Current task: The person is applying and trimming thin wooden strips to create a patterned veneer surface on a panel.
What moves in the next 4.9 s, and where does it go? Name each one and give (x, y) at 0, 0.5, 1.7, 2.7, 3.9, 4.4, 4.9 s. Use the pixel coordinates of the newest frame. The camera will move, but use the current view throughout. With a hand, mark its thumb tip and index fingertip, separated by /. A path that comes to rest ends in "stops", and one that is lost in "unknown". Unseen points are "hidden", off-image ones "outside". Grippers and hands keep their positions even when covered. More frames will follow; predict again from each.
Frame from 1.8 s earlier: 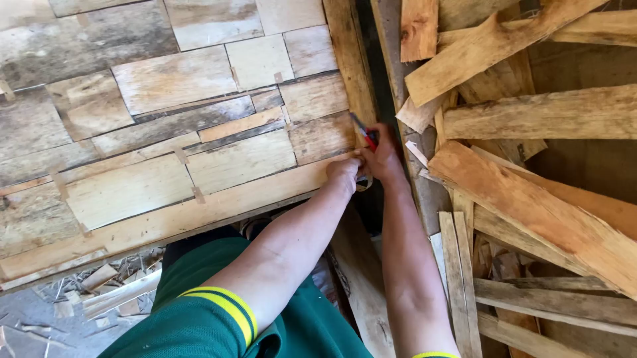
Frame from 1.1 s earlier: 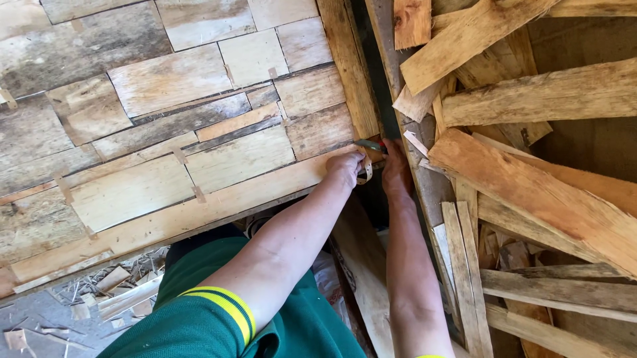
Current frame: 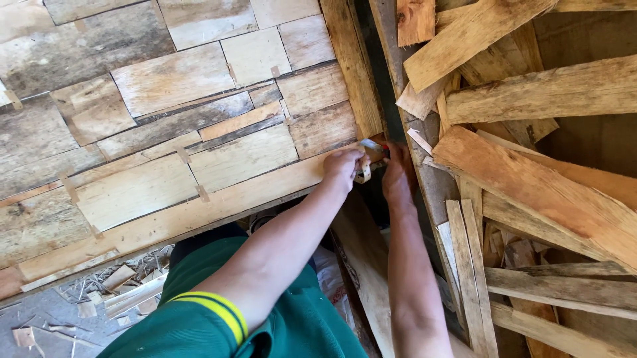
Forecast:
red utility knife: (382, 150) (374, 191) (313, 181) (288, 150) (294, 135) (292, 144) (312, 159)
strip of brown paper tape: (364, 170) (348, 189) (309, 192) (308, 184) (304, 183) (306, 181) (314, 182)
left hand: (360, 151)/(360, 152) (348, 190)/(348, 186) (311, 197)/(317, 197) (301, 165)/(304, 174) (289, 164)/(299, 173) (283, 165)/(303, 169) (305, 168)/(307, 167)
right hand: (391, 161)/(387, 141) (359, 191)/(369, 176) (302, 187)/(308, 178) (292, 155)/(292, 145) (283, 154)/(297, 134) (287, 167)/(294, 137) (319, 167)/(313, 150)

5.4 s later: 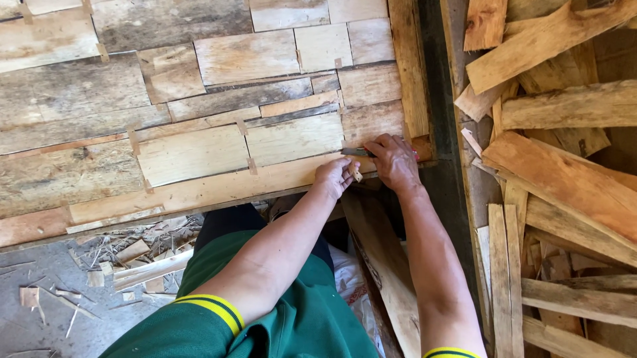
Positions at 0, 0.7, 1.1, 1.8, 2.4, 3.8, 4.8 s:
red utility knife: (366, 152) (383, 160) (403, 200) (429, 201) (414, 182) (403, 160) (405, 153)
strip of brown paper tape: (355, 173) (352, 181) (383, 194) (413, 181) (412, 134) (414, 138) (410, 136)
left hand: (348, 159)/(351, 159) (351, 169)/(355, 169) (379, 201)/(377, 200) (407, 183)/(406, 177) (408, 134)/(408, 134) (416, 125)/(419, 117) (411, 120)/(410, 111)
right hand: (373, 158)/(367, 145) (385, 166)/(386, 151) (384, 198)/(397, 181) (419, 187)/(430, 189) (415, 188)/(419, 174) (410, 162)/(408, 161) (401, 153)/(406, 150)

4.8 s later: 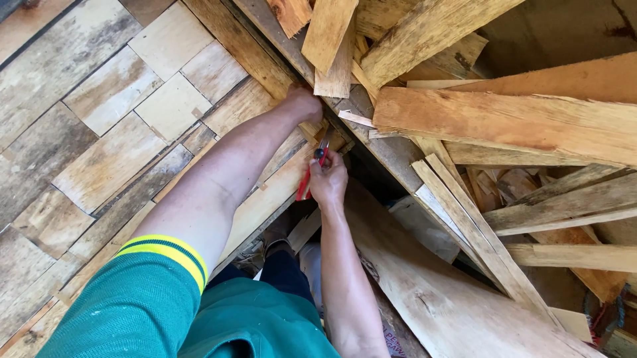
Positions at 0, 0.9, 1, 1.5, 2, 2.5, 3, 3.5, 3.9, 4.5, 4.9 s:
red utility knife: (318, 157) (307, 154) (315, 156) (311, 171) (298, 175) (312, 188) (311, 203) (253, 232) (247, 255) (291, 218) (305, 181)
strip of brown paper tape: (323, 126) hidden hidden hidden hidden (161, 283) (196, 261) (233, 237) (230, 234) (263, 207) (249, 148)
left hand: (313, 113)/(310, 102) (316, 114)/(317, 111) (321, 109)/(323, 105) (228, 141)/(225, 144) (169, 231)/(169, 231) (165, 268)/(165, 268) (177, 262)/(179, 256) (226, 244)/(228, 238) (233, 240)/(228, 220) (253, 214)/(254, 202) (244, 151)/(251, 154)
right hand: (313, 160)/(319, 152) (301, 157)/(306, 150) (308, 161)/(314, 152) (316, 164)/(319, 137) (305, 160)/(308, 140) (317, 194)/(319, 150) (316, 206)/(312, 190) (231, 243)/(228, 225) (238, 255)/(239, 243) (269, 209)/(281, 202) (292, 177)/(300, 164)

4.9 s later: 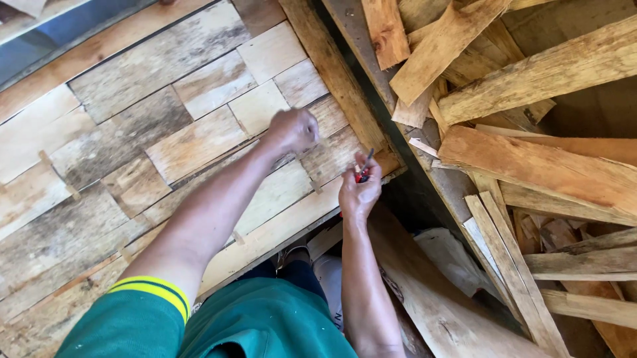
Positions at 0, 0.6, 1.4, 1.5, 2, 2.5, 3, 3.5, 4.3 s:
red utility knife: (361, 173) (341, 159) (334, 160) (334, 158) (334, 155) (345, 155) (333, 147) (328, 141) (341, 160)
strip of brown paper tape: (315, 135) (349, 117) (349, 122) (349, 122) hidden hidden hidden hidden (345, 115)
left hand: (309, 137)/(315, 141) (345, 115)/(343, 113) (346, 119)/(347, 115) (345, 119)/(346, 114) (344, 119)/(344, 112) (336, 110)/(341, 111) (340, 115)/(339, 111) (341, 115)/(341, 110) (348, 114)/(348, 114)
right hand: (350, 168)/(360, 157) (344, 160)/(342, 150) (339, 162)/(341, 159) (339, 160)/(341, 156) (340, 158)/(343, 150) (345, 161)/(348, 160) (333, 141)/(343, 142) (326, 133)/(336, 136) (332, 159)/(341, 153)

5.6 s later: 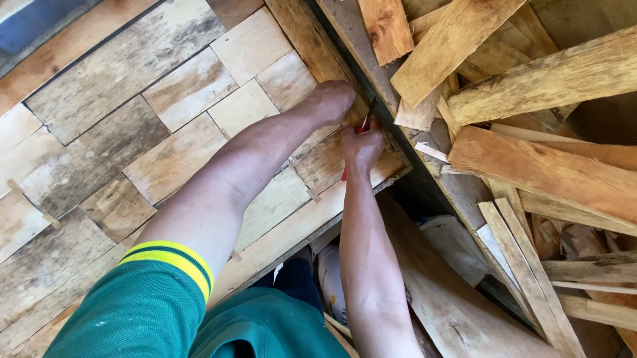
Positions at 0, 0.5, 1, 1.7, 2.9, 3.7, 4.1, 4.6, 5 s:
red utility knife: (361, 128) (367, 127) (358, 133) (354, 127) (358, 128) (321, 138) (320, 135) (334, 174) (299, 172)
strip of brown paper tape: hidden hidden hidden hidden hidden hidden (336, 104) (308, 85) (281, 164)
left hand: (339, 116)/(340, 109) (347, 110)/(346, 114) (343, 118)/(340, 113) (342, 115)/(342, 111) (335, 115)/(333, 106) (339, 114)/(331, 109) (333, 105)/(333, 105) (302, 70)/(316, 70) (274, 166)/(277, 166)
right hand: (350, 127)/(357, 125) (353, 129)/(369, 119) (349, 123)/(359, 126) (338, 124)/(352, 128) (345, 119)/(356, 128) (317, 138)/(328, 130) (316, 134)/(327, 130) (321, 167)/(323, 162) (278, 167)/(280, 151)

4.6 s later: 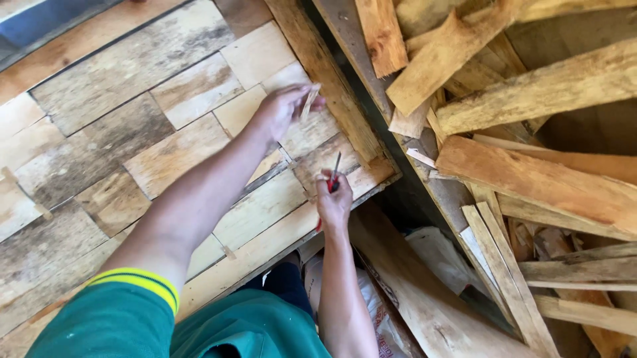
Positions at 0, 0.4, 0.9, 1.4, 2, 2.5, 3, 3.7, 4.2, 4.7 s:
red utility knife: (331, 185) (301, 180) (249, 190) (209, 138) outside outside outside outside outside outside
strip of brown paper tape: (310, 101) (284, 173) (215, 202) (204, 143) (243, 65) (227, 99) (223, 100) (231, 112) (232, 114) (234, 94)
long yellow-brown veneer strip: (322, 70) (322, 70) (322, 70) (322, 70) (322, 70) (304, 64) (303, 69) (308, 80) (303, 76) (302, 76)
left hand: (305, 88)/(318, 88) (277, 175)/(279, 175) (222, 203)/(225, 203) (220, 139)/(195, 112) (247, 78)/(248, 82) (229, 108)/(227, 110) (226, 109)/(225, 113) (233, 122)/(234, 125) (233, 122)/(233, 125) (236, 103)/(235, 107)
right hand: (320, 178)/(322, 174) (282, 176)/(284, 160) (232, 195)/(237, 195) (216, 132)/(211, 128) outside outside outside outside outside outside

